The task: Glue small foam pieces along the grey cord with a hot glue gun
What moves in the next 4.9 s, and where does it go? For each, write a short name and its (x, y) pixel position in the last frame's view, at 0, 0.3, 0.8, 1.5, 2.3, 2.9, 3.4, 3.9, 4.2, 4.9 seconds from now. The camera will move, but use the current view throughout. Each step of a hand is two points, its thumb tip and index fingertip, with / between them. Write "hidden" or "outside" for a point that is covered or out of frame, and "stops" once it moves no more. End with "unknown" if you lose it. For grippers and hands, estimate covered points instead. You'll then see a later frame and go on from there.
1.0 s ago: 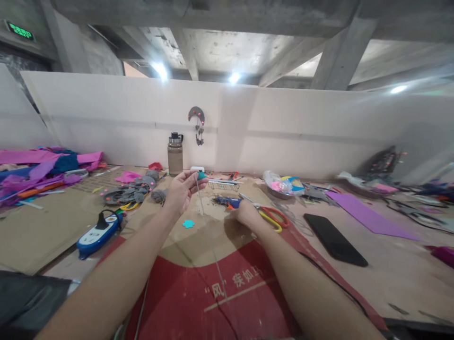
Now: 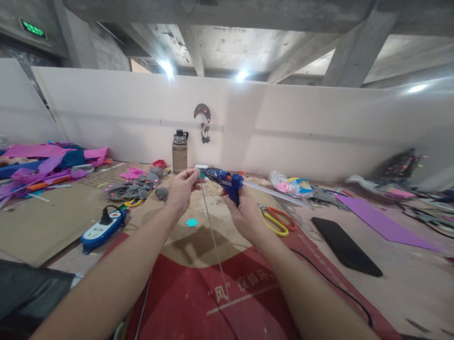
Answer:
blue hot glue gun: (228, 181) (228, 182) (228, 182) (228, 182) (228, 183) (229, 183) (235, 179) (225, 203) stops
grey cord: (215, 243) (215, 243) (216, 244) (216, 244) (216, 245) (217, 245) (215, 245) (215, 247) (223, 251) (243, 261)
left hand: (201, 171)/(200, 171) (202, 172)/(202, 172) (202, 172)/(203, 172) (202, 172)/(203, 172) (202, 172)/(203, 172) (201, 171)/(201, 172) (199, 171)/(200, 172) (209, 182)/(213, 181) (216, 189)/(221, 187) (224, 192)/(228, 189)
right hand: (226, 195)/(225, 187) (226, 195)/(224, 184) (226, 196)/(224, 184) (226, 196)/(225, 185) (226, 196)/(225, 185) (226, 196)/(225, 186) (232, 192)/(231, 191) (229, 194)/(232, 195) (221, 193)/(226, 190) (230, 189)/(228, 193)

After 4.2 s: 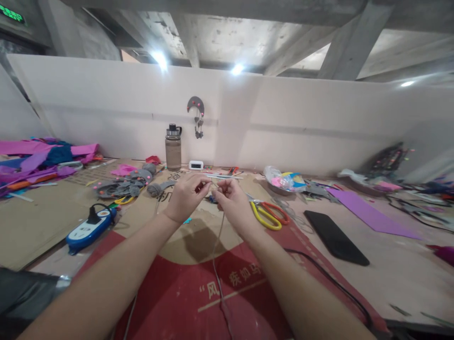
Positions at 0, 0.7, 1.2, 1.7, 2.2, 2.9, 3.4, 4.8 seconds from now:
grey cord: (215, 247) (235, 257) stops
right hand: (214, 189)/(219, 186) (222, 185)/(221, 189) (218, 189)/(217, 192) (218, 186)/(216, 194) (219, 187)/(218, 194) (219, 187)/(218, 186) stops

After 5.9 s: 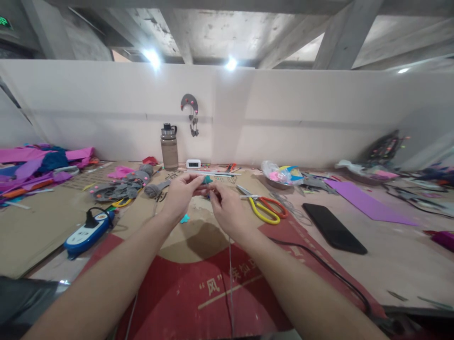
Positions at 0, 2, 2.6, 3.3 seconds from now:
blue hot glue gun: (209, 196) hidden (211, 179) (209, 180)
small teal foam piece: (207, 179) (186, 172) (189, 173) (189, 174)
grey cord: (231, 257) (201, 241) (204, 242) (204, 243)
left hand: (205, 176)/(205, 178) (182, 168)/(183, 170) (186, 169)/(186, 170) (188, 170)/(187, 172)

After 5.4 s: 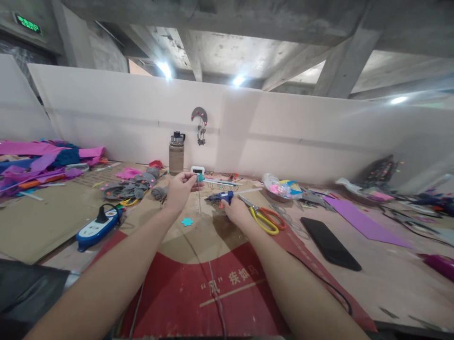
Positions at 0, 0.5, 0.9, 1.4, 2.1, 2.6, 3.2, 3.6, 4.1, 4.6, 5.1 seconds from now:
small teal foam piece: (200, 178) (209, 183) (214, 184) (214, 186) (215, 188) (217, 190) (218, 196) (216, 196) (220, 193) (225, 191) (222, 192)
grey cord: (204, 250) (213, 249) (225, 255) (228, 256) (229, 257) (231, 257) (231, 258) (230, 259) (231, 258) (234, 251) (231, 247)
left hand: (198, 175)/(197, 175) (208, 184)/(209, 181) (212, 183)/(211, 183) (213, 182)/(212, 183) (215, 185)/(214, 187) (216, 185)/(216, 188) (219, 189)/(218, 190) (219, 190)/(216, 195) (209, 183)/(213, 189) (203, 190)/(200, 197) (210, 191)/(211, 200)

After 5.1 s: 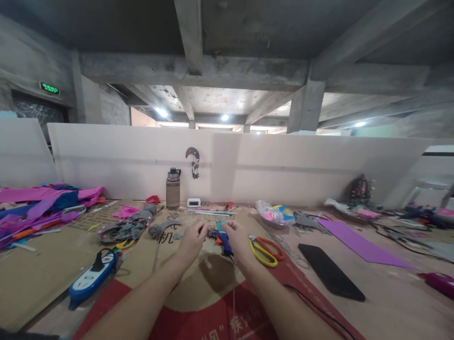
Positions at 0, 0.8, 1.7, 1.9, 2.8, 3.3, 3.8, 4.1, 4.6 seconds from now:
small teal foam piece: (219, 226) (217, 226) (218, 225) (217, 227) (215, 228) (214, 230) (213, 230) (214, 232) (198, 216)
grey cord: (234, 288) (232, 284) (232, 292) (232, 293) (232, 297) (233, 298) (233, 300) (235, 301) (214, 291)
left hand: (208, 226)/(210, 234) (211, 228)/(214, 231) (208, 226)/(210, 232) (208, 226)/(211, 230) (212, 223)/(216, 225) (213, 224)/(214, 227) (212, 223)/(211, 227) (214, 226)/(212, 230) (197, 213)/(196, 215)
right hand: (221, 223)/(222, 226) (219, 223)/(220, 227) (220, 223)/(221, 227) (220, 224)/(221, 227) (217, 225)/(219, 228) (214, 226)/(216, 230) (217, 226)/(216, 227) (217, 226)/(216, 228) (206, 238)/(203, 247)

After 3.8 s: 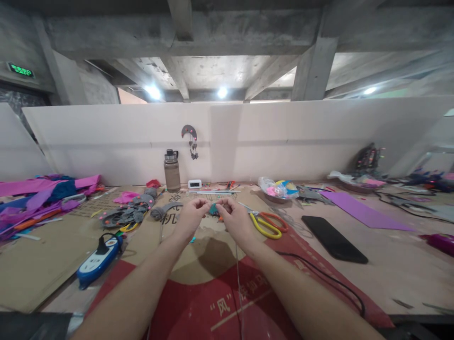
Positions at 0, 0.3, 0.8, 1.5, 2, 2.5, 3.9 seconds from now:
blue hot glue gun: (223, 216) (223, 216) (223, 216) (222, 213) (230, 191) (219, 193) (214, 199)
small teal foam piece: (214, 209) (215, 210) (198, 196) (199, 198) (196, 196) stops
grey cord: (238, 272) (239, 273) (218, 265) (212, 260) stops
left hand: (212, 202)/(212, 206) (215, 205)/(213, 209) (196, 193)/(195, 195) (197, 194)/(196, 197) (194, 193)/(193, 196) stops
right hand: (218, 205)/(216, 206) (218, 205)/(217, 207) (207, 217)/(205, 226) (224, 221)/(229, 221) (227, 206)/(228, 196) (219, 207)/(216, 200) (216, 211)/(214, 199)

